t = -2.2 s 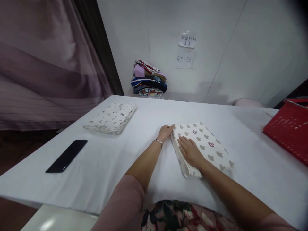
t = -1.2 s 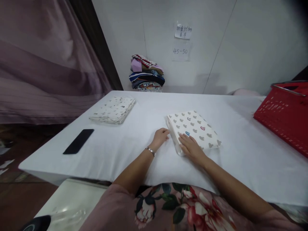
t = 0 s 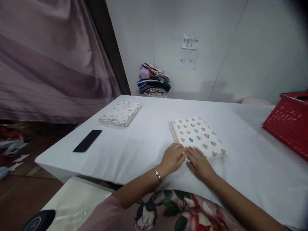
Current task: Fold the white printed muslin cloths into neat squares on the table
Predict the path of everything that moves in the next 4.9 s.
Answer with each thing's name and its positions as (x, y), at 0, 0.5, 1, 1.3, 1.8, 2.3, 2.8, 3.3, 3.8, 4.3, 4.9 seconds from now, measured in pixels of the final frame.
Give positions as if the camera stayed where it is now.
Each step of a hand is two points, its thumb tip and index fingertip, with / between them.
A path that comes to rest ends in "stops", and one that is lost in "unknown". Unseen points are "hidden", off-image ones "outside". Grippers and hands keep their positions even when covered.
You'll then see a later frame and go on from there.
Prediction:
white mushroom-print muslin cloth: (196, 137) (192, 137) (198, 145) (197, 145) (184, 144) (178, 144) (177, 149) (177, 148) (176, 147) (174, 102) (172, 128)
left hand: (186, 155)/(187, 152) (185, 151)/(184, 155) (176, 150)/(173, 138) (179, 146)/(173, 137) (168, 137)/(168, 127) (166, 130)/(161, 132) (166, 130)/(162, 133) (166, 130)/(163, 133) (164, 134)/(164, 132) (160, 100)/(156, 95) (164, 142)/(166, 137)
right hand: (189, 161)/(182, 152) (207, 140)/(207, 133) (211, 149)/(213, 140) (216, 143)/(225, 139) (203, 144)/(214, 139) (198, 133)/(199, 130) (192, 138)/(194, 138) (181, 122)/(185, 120) (184, 123)/(185, 109) (197, 99)/(200, 75) (192, 144)/(188, 133)

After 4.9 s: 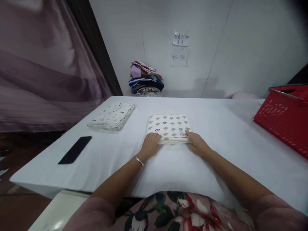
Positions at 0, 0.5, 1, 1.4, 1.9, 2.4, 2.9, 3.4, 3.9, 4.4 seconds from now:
left hand: (160, 143)/(162, 138) (170, 137)/(170, 136) (169, 135)/(169, 137) (169, 140)/(168, 141) (168, 138)/(167, 138) (167, 141)/(168, 139) (172, 139)/(172, 139) (172, 140)/(171, 142) (154, 141)/(154, 138) (150, 141)/(152, 140)
right hand: (190, 143)/(185, 132) (191, 136)/(189, 134) (186, 137)/(183, 137) (185, 141)/(183, 138) (189, 136)/(185, 136) (191, 140)/(188, 138) (186, 138)/(181, 136) (183, 140)/(179, 139) (184, 142)/(180, 139) (179, 141)/(176, 139)

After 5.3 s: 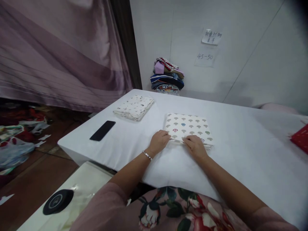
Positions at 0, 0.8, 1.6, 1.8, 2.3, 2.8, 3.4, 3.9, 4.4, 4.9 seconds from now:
left hand: (170, 138)/(171, 138) (176, 139)/(175, 136) (181, 139)/(183, 134) (180, 138)/(183, 135) (179, 139)/(182, 136) (173, 140)/(178, 137) (182, 139)/(183, 131) (181, 130)/(178, 124) (180, 119)/(176, 114) (178, 119)/(175, 114)
right hand: (185, 142)/(182, 140) (187, 142)/(180, 139) (218, 140)/(215, 144) (211, 138)/(214, 146) (208, 140)/(212, 147) (206, 143)/(210, 149) (189, 146)/(187, 135) (193, 129)/(194, 123) (189, 122)/(192, 116) (190, 123)/(192, 118)

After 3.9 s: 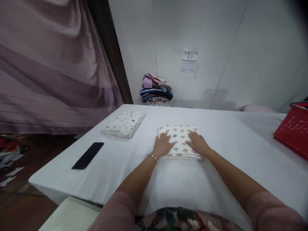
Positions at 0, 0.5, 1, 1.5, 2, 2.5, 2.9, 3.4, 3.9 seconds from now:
left hand: (174, 143)/(171, 137) (172, 131)/(168, 126) (171, 132)/(167, 126) (167, 140)/(162, 135) (179, 149)/(178, 144) (183, 149)/(185, 147) (183, 150)/(185, 149) (186, 153)/(186, 148) (186, 153)/(186, 148)
right hand: (186, 140)/(187, 133) (182, 133)/(184, 127) (183, 133)/(184, 128) (200, 145)/(202, 136) (199, 146)/(196, 144) (195, 150)/(191, 146) (197, 150)/(191, 148) (196, 154)/(192, 148) (197, 151)/(192, 148)

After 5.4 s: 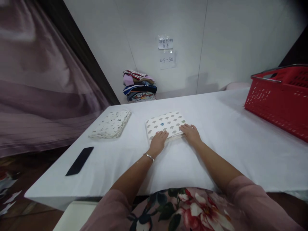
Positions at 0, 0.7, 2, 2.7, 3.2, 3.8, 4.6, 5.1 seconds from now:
left hand: (162, 138)/(168, 134) (167, 138)/(167, 130) (161, 132)/(159, 127) (158, 125)/(155, 121) (151, 124)/(146, 121) (159, 131)/(159, 130) (162, 138)/(163, 137) (160, 139)/(163, 138)
right hand: (187, 132)/(179, 128) (189, 135)/(179, 130) (168, 133)/(167, 129) (170, 121)/(172, 116) (181, 128)/(183, 122) (184, 131)/(184, 127) (184, 138)/(180, 137) (184, 138)/(180, 139)

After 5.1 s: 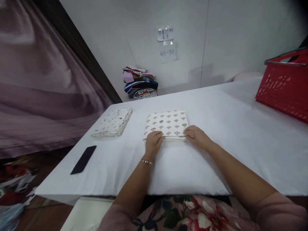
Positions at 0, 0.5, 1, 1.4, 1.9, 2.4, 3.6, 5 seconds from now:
left hand: (162, 137)/(164, 135) (164, 138)/(165, 134) (165, 137)/(167, 135) (167, 140)/(167, 133) (166, 137)/(168, 135) (167, 138)/(168, 133) (170, 138)/(169, 134) (161, 139)/(163, 135)
right hand: (187, 135)/(182, 136) (184, 136)/(181, 136) (185, 134)/(181, 135) (183, 138)/(179, 135) (184, 134)/(180, 135) (187, 138)/(181, 133) (188, 138)/(182, 133) (180, 138)/(177, 134)

